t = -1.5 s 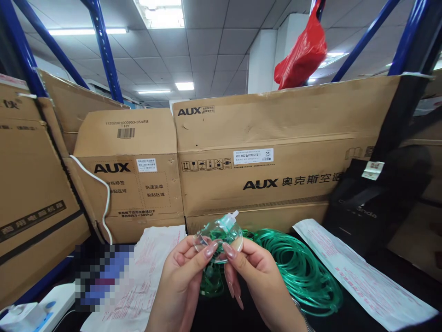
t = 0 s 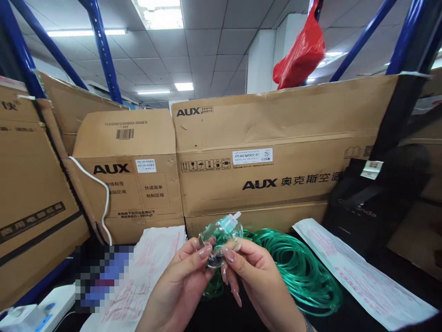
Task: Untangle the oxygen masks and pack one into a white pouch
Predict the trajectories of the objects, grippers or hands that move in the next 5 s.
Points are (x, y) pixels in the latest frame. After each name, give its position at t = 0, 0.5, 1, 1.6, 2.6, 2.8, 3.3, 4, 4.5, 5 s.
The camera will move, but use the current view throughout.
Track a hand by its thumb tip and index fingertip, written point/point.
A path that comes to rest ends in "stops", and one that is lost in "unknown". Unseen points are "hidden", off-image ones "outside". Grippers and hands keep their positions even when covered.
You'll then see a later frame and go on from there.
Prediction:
left hand: (210, 248)/(208, 244) (216, 255)/(223, 250) (214, 255)/(207, 258) (216, 255)/(214, 244) (219, 252)/(220, 254) (215, 248)/(223, 251) (209, 246)/(212, 266) (211, 248)/(213, 260) (214, 252)/(205, 258) (210, 252)/(204, 259)
right hand: (223, 248)/(223, 265) (225, 247)/(227, 267) (222, 253)/(221, 266) (223, 252)/(225, 271) (221, 250)/(226, 260) (226, 250)/(230, 261) (229, 251)/(228, 268) (229, 253)/(226, 266) (230, 254)/(227, 272) (227, 257)/(225, 282)

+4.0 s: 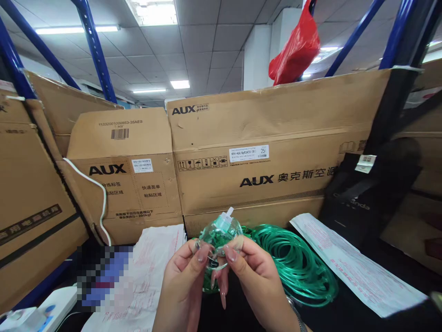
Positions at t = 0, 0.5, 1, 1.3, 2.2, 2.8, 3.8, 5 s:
left hand: (208, 245)/(210, 257) (211, 248)/(203, 254) (207, 249)/(201, 255) (211, 253)/(205, 263) (213, 251)/(206, 261) (219, 254)/(227, 255) (216, 257)/(218, 254) (220, 256)/(216, 259)
right hand: (226, 249)/(223, 262) (226, 250)/(224, 267) (224, 253)/(221, 278) (227, 258)/(225, 283) (223, 261)/(219, 281) (228, 256)/(221, 275) (233, 260)/(232, 290) (238, 225)/(235, 244)

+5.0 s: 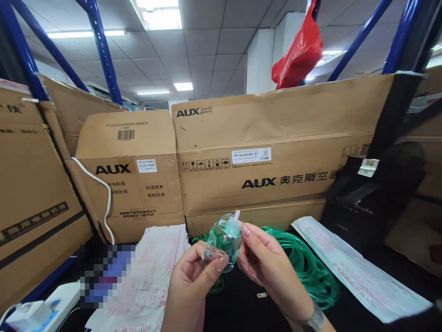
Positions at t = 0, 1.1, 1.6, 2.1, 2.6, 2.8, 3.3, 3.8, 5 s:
clear oxygen mask with metal nose clip: (224, 243) (166, 235) (176, 246) (179, 248) (191, 247) (206, 259) (193, 261) (183, 254) (175, 254)
clear oxygen mask with green strap: hidden (210, 279) (210, 279) (207, 281) (232, 244) (229, 250) (228, 230) (219, 248) (222, 297)
clear oxygen mask with green strap: hidden (262, 276) (262, 276) (262, 276) (262, 276) (262, 276) (262, 276) (260, 291) (263, 295)
left hand: (223, 254)/(219, 258) (156, 233)/(161, 219) (166, 233)/(168, 227) (170, 233)/(173, 226) (184, 229)/(188, 226) (195, 232)/(199, 230) (188, 236)/(187, 229) (175, 235)/(176, 227) (169, 232)/(171, 224)
right hand: (241, 225)/(237, 244) (276, 216)/(295, 222) (234, 245)/(244, 240) (222, 308)/(216, 290) (243, 214)/(241, 220) (265, 204)/(261, 206) (249, 215)/(240, 215) (250, 234)/(246, 232) (211, 246)/(214, 263)

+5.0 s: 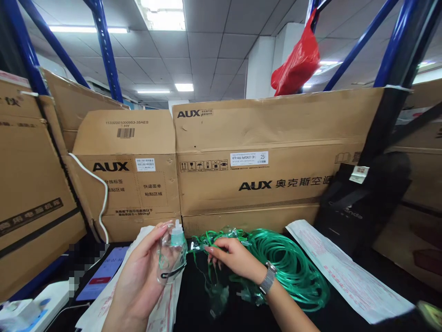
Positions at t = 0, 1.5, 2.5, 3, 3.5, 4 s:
clear oxygen mask with metal nose clip: (172, 253) (174, 254) (231, 294) (229, 296) (175, 278) (173, 262)
clear oxygen mask with green strap: (218, 295) (219, 285) stops
green elastic strap: hidden (246, 227) (242, 239) (242, 238) (228, 233) (217, 236)
left hand: (167, 231)/(169, 223) (169, 233)/(173, 223) (234, 265)/(229, 273) (233, 259)/(227, 270) (176, 239)/(177, 250) (176, 232)/(179, 237)
right hand: (207, 246)/(209, 263) (248, 217)/(253, 223) (241, 226)/(239, 231) (254, 213)/(240, 208) (280, 209)/(284, 209) (242, 216)/(239, 226)

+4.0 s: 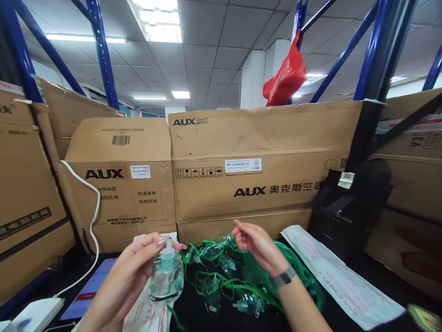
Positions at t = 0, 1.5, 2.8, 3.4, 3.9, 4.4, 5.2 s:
clear oxygen mask with metal nose clip: (166, 272) (147, 279) (224, 252) (210, 242) (217, 250) (220, 253) (216, 248)
green elastic strap: (211, 243) (211, 225) (233, 307) (233, 296) (240, 309) (249, 323) (247, 325)
left hand: (169, 241)/(173, 246) (151, 251)/(146, 263) (213, 253)/(222, 254) (201, 241)/(203, 235) (210, 252)/(212, 242) (218, 268)/(225, 252) (212, 259)/(226, 243)
right hand: (236, 223)/(233, 233) (268, 208)/(269, 206) (233, 233)/(235, 239) (232, 229)/(224, 227) (224, 252)/(221, 257) (227, 266)/(222, 273) (220, 260)/(218, 268)

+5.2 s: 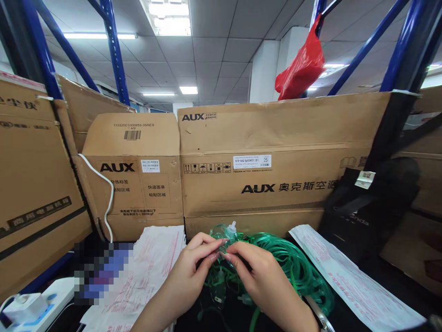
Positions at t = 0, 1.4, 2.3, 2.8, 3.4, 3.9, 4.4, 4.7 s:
left hand: (220, 252)/(234, 238) (221, 258)/(229, 247) (222, 258)/(228, 249) (222, 257)/(229, 245) (222, 257)/(228, 247) (222, 258)/(230, 247) stops

